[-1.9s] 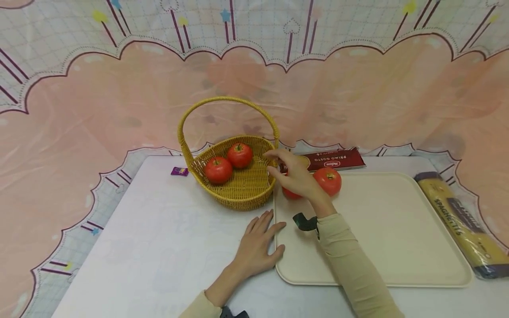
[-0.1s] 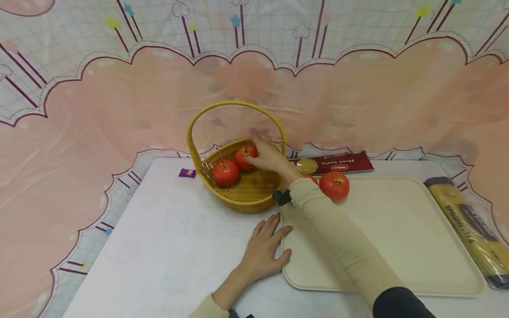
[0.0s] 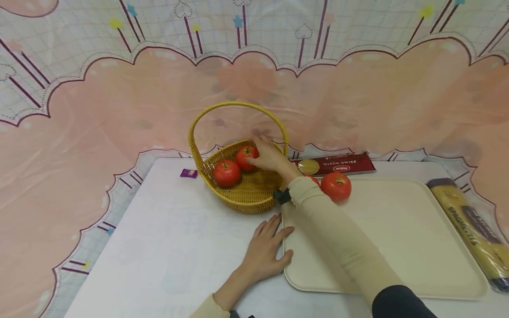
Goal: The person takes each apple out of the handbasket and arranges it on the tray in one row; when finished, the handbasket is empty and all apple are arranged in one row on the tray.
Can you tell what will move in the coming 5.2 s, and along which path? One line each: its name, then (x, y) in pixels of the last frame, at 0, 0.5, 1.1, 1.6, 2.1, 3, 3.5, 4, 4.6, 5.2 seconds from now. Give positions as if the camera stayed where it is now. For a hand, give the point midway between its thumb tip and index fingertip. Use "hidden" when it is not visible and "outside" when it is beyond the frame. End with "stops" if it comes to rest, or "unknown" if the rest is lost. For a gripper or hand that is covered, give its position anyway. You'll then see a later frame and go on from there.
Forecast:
red apple: (247, 158) (247, 158) (248, 158) (248, 157) (249, 160) (251, 157) (250, 159) (253, 162) (258, 166) (263, 170)
right hand: (242, 150) (241, 151) (239, 153) (239, 155) (240, 156) (241, 152) (241, 155) (244, 158) (248, 161) (253, 166)

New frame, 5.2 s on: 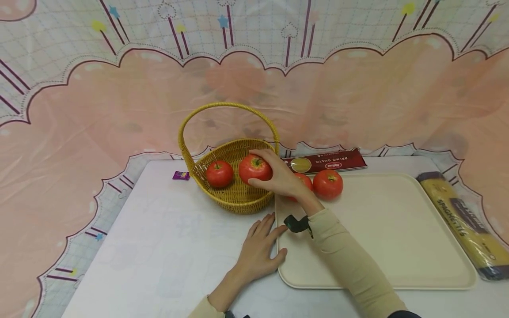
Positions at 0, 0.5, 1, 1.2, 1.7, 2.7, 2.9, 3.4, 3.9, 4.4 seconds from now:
red apple: (254, 170) (263, 170) (274, 171) (279, 171) (290, 169) (317, 164) (320, 164) (329, 162) (337, 162) (344, 163)
right hand: (244, 166) (252, 166) (264, 168) (269, 168) (282, 166) (306, 160) (310, 160) (319, 157) (328, 156) (336, 156)

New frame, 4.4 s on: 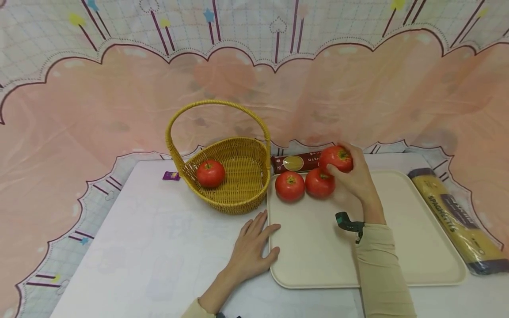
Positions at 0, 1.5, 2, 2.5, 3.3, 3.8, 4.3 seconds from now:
red apple: (336, 161) (349, 174) (350, 178) stops
right hand: (327, 154) (339, 168) (338, 171) (338, 164) (317, 154) (285, 159) (252, 165)

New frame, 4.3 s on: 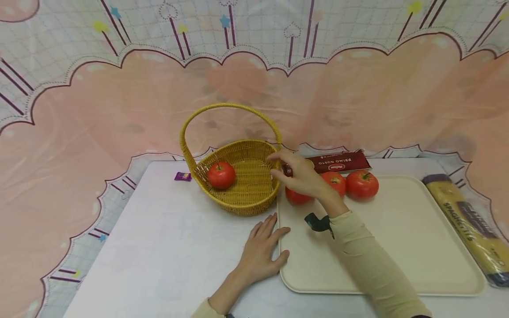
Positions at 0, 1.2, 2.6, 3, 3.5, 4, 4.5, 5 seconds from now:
red apple: (221, 175) (221, 175) (219, 176) (219, 177) (220, 175) (222, 173) (226, 170) (232, 169)
right hand: (264, 167) (230, 166) (206, 179) (207, 181) (209, 178) (212, 175) (216, 172) (221, 171)

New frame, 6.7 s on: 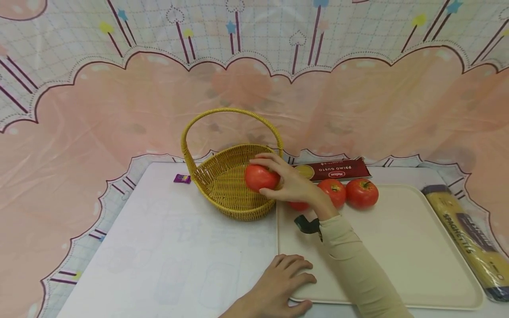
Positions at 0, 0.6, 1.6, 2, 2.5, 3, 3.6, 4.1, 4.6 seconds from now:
red apple: (262, 177) (274, 179) (306, 177) (318, 176) (333, 173) (340, 171) (350, 171) (361, 170) (371, 170)
right hand: (250, 178) (263, 180) (297, 175) (310, 172) (324, 170) (333, 164) (342, 165) (352, 165) (363, 163)

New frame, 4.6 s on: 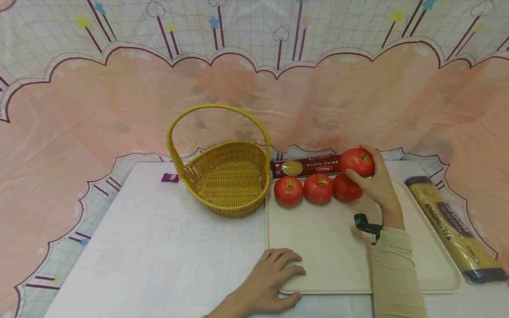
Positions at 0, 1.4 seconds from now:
red apple: (356, 164) (377, 178)
right hand: (348, 157) (370, 170)

